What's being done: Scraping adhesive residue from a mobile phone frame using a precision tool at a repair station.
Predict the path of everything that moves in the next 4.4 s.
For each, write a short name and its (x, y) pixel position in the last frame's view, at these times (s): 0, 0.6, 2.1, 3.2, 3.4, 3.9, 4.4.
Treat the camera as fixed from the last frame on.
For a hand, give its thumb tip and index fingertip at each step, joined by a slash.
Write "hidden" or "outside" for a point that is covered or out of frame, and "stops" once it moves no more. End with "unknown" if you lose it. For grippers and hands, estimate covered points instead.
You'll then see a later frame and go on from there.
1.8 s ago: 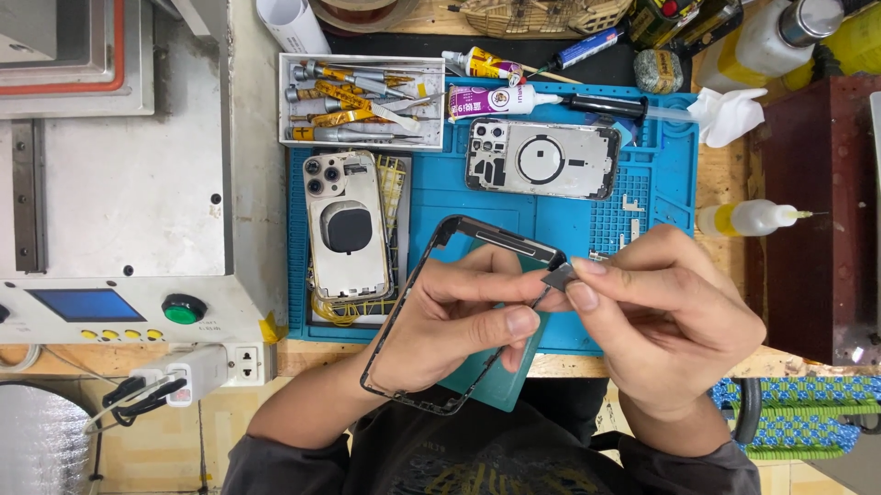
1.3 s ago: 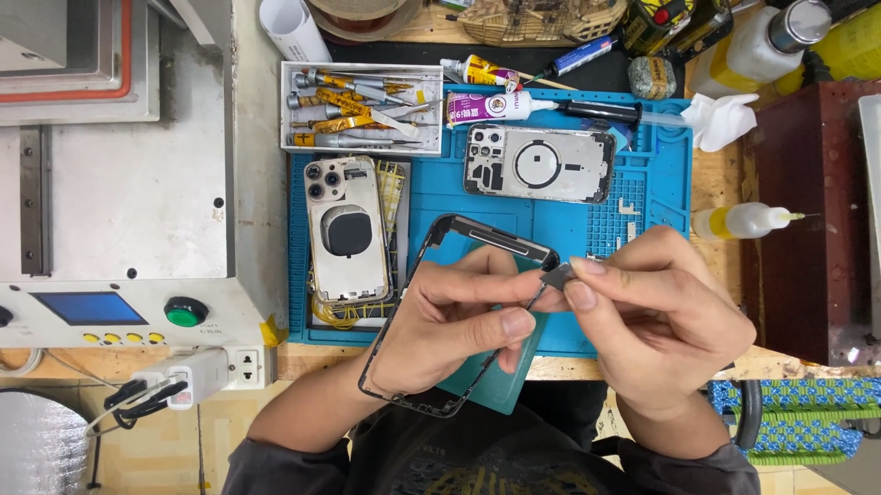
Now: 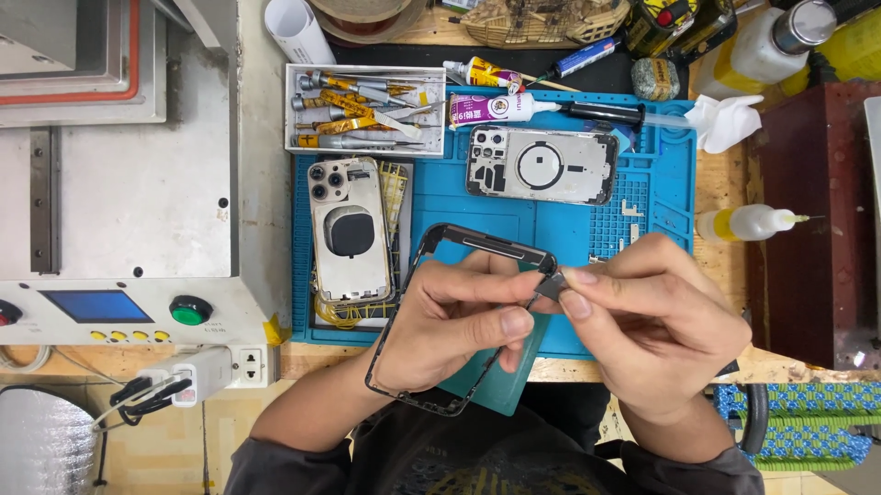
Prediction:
small metal scraper blade: (552, 285) (557, 281) (551, 285) (550, 285) (548, 286) (543, 290) (539, 296)
right hand: (564, 294)/(582, 277) (567, 287)/(587, 271) (560, 293)/(578, 276) (559, 294)/(576, 277) (557, 294)/(574, 277) (552, 297)/(570, 280) (550, 303)/(567, 288)

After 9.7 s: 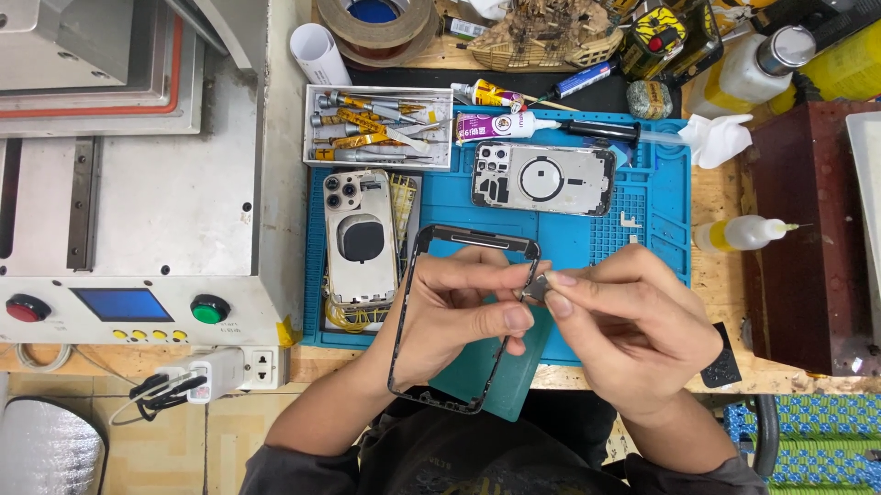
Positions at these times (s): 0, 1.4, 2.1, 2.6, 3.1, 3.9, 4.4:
small metal scraper blade: (537, 287) (537, 290) (550, 276) (546, 276) (545, 279) stops
right hand: (547, 294)/(565, 280) (551, 297)/(564, 280) (562, 282)/(575, 268) (557, 281)/(571, 266) (557, 284)/(571, 267) (552, 289)/(568, 272) (552, 289)/(568, 272)

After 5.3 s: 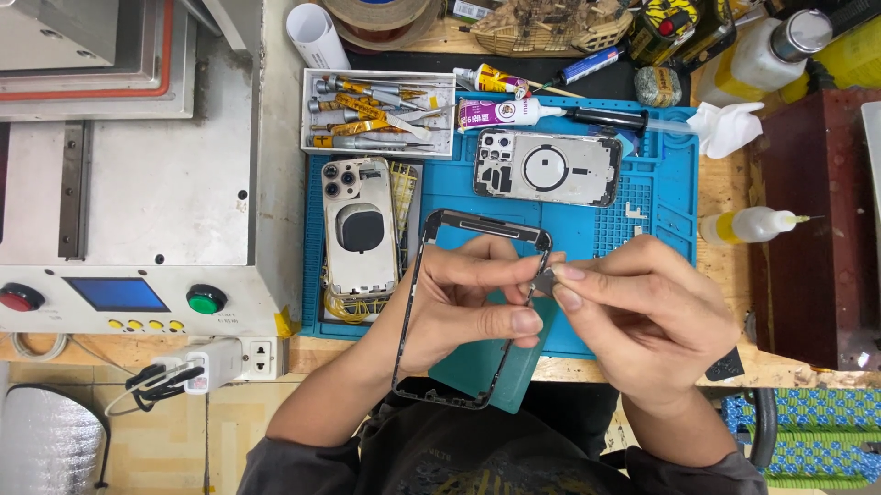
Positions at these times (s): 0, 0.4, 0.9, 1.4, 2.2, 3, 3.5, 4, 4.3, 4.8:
right hand: (557, 287)/(573, 274) (556, 286)/(571, 273) (555, 290)/(569, 274) (555, 293)/(569, 277) (551, 294)/(564, 278) (549, 297)/(561, 282) (547, 300)/(556, 284) (554, 285)/(569, 266) (558, 285)/(574, 264) (549, 291)/(564, 276)

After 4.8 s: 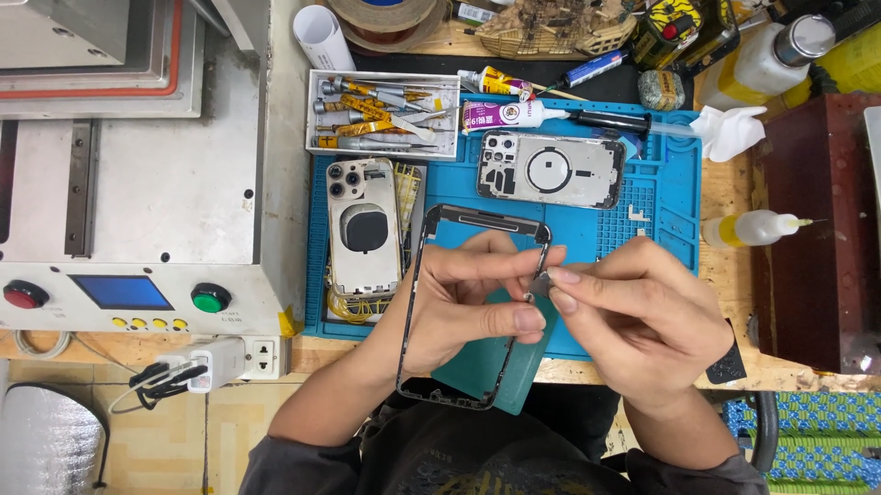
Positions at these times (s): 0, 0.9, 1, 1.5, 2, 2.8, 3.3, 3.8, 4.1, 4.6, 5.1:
black phone frame: (474, 307) (471, 309) (471, 308) (473, 303) (556, 445) outside (507, 319) (488, 295) (499, 302) stops
small metal scraper blade: (542, 283) (533, 293) (535, 293) (610, 233) (684, 452) (647, 330) (622, 248) (611, 276) (605, 276) (595, 280) (590, 279)
left hand: (528, 323)/(538, 262) (525, 324)/(531, 264) (525, 326)/(531, 265) (535, 316)/(526, 253) (593, 423)/(594, 410) (625, 450)/(645, 429) (559, 368)/(586, 290) (534, 360)/(561, 265) (539, 368)/(570, 275) stops
right hand: (553, 291)/(569, 276) (548, 302)/(558, 287) (548, 301)/(560, 285) (631, 234)/(614, 233) (697, 455)/(671, 471) (808, 479)/(747, 478) (644, 245)/(608, 228) (629, 286)/(639, 258) (617, 284)/(632, 262) (604, 284)/(625, 262) (599, 286)/(621, 266)

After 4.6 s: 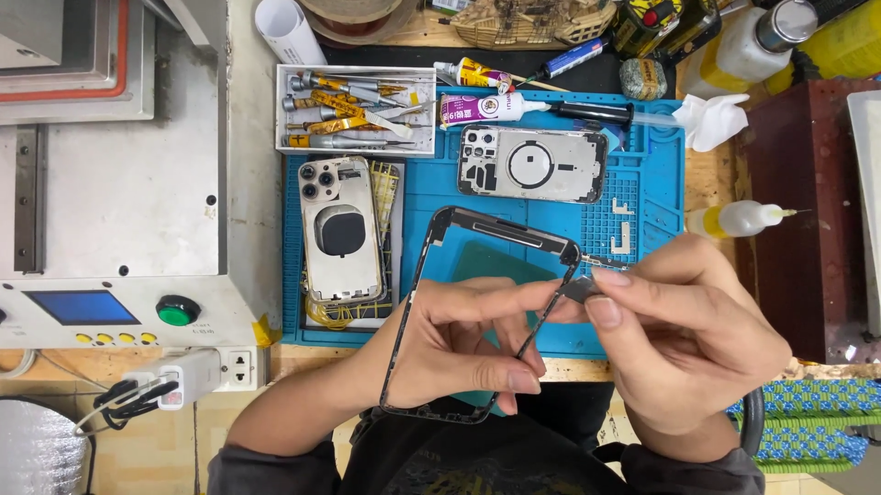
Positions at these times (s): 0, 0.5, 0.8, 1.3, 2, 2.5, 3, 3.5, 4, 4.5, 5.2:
black phone frame: (479, 315) (479, 316) (478, 315) (478, 313) (475, 310) (470, 299) stops
small metal scraper blade: (580, 289) (575, 288) (568, 292) (565, 293) (550, 298) (570, 290) (556, 283) (545, 288) (548, 291) (540, 291) (542, 295)
left hand: (523, 386)/(554, 288) (525, 380)/(555, 285) (526, 381)/(555, 285) (525, 382)/(551, 283) (526, 377)/(550, 278) (514, 358)/(537, 272) (514, 353)/(537, 286) (512, 355)/(538, 285) (511, 359)/(534, 288) (506, 358)/(528, 287) (511, 363)/(537, 283)
right hand: (590, 292)/(611, 270) (585, 295)/(606, 275) (577, 296)/(597, 277) (578, 298)/(597, 280) (561, 305)/(580, 288) (575, 294)/(602, 265) (565, 286)/(583, 268) (559, 294)/(573, 278) (561, 295)/(576, 279) (556, 297)/(569, 281) (554, 298)/(568, 286)

